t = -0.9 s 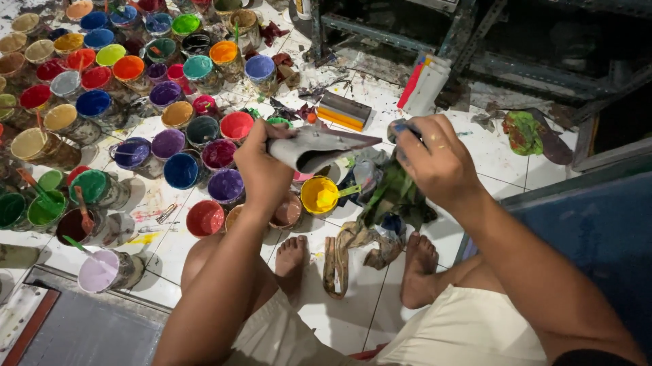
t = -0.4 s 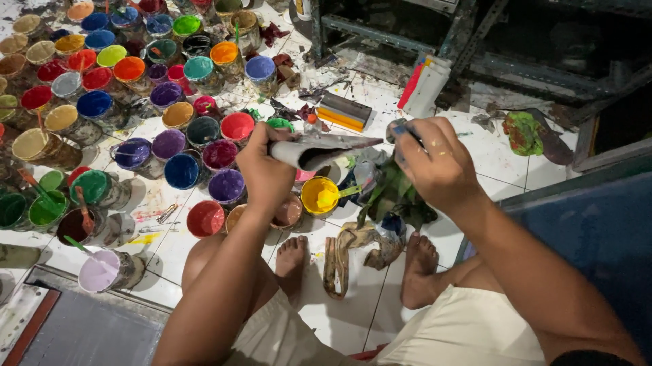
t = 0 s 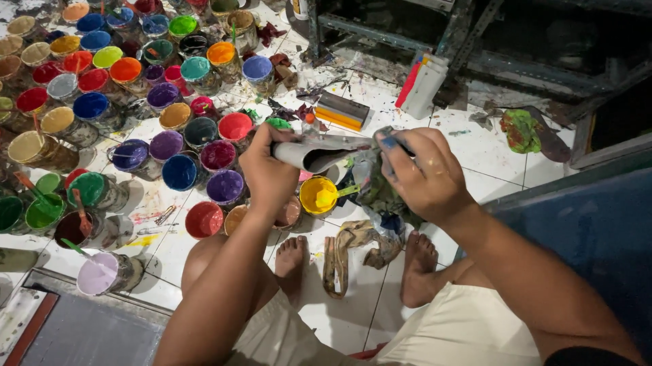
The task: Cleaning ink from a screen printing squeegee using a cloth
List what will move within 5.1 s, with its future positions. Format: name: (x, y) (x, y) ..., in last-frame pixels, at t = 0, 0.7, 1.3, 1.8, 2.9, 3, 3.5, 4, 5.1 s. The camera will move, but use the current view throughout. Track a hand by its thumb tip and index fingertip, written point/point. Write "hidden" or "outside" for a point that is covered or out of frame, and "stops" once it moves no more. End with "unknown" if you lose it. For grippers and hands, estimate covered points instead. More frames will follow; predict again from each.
aluminum squeegee with red rubber blade: (321, 151) (314, 128) (312, 143) (323, 141) (327, 136) (328, 137) (331, 141) (330, 142) (339, 147)
ink-stained dark green cloth: (385, 183) (402, 168) (418, 164) (407, 165) (404, 165) (405, 166) (405, 164) (404, 162) (395, 162)
left hand: (301, 142)/(293, 141) (308, 138)/(293, 126) (293, 134)/(301, 134) (304, 129)/(314, 132) (312, 117)/(316, 129) (313, 119)/(317, 131) (318, 120)/(322, 132) (317, 123)/(320, 134) (329, 128)/(323, 136)
right hand: (383, 146)/(385, 139) (423, 115)/(415, 107) (422, 120)/(422, 109) (433, 133)/(418, 115) (420, 139)/(408, 125) (421, 143)/(405, 129) (410, 151)/(415, 108) (437, 132)/(413, 125) (398, 144)/(398, 124)

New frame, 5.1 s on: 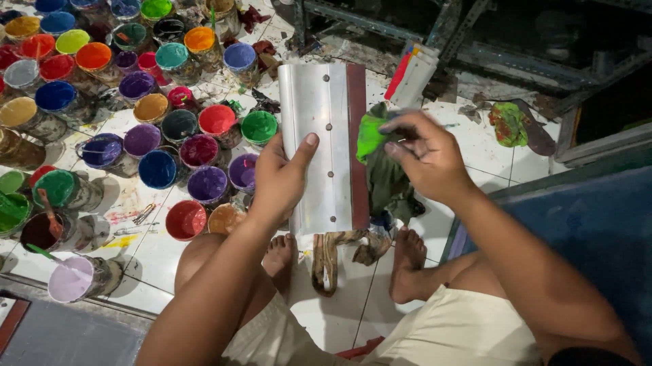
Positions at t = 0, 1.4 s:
aluminum squeegee with red rubber blade: (326, 148) (335, 160)
left hand: (315, 129)/(309, 137) (333, 148)/(321, 149)
right hand: (388, 145)/(388, 125) (376, 109)/(365, 101)

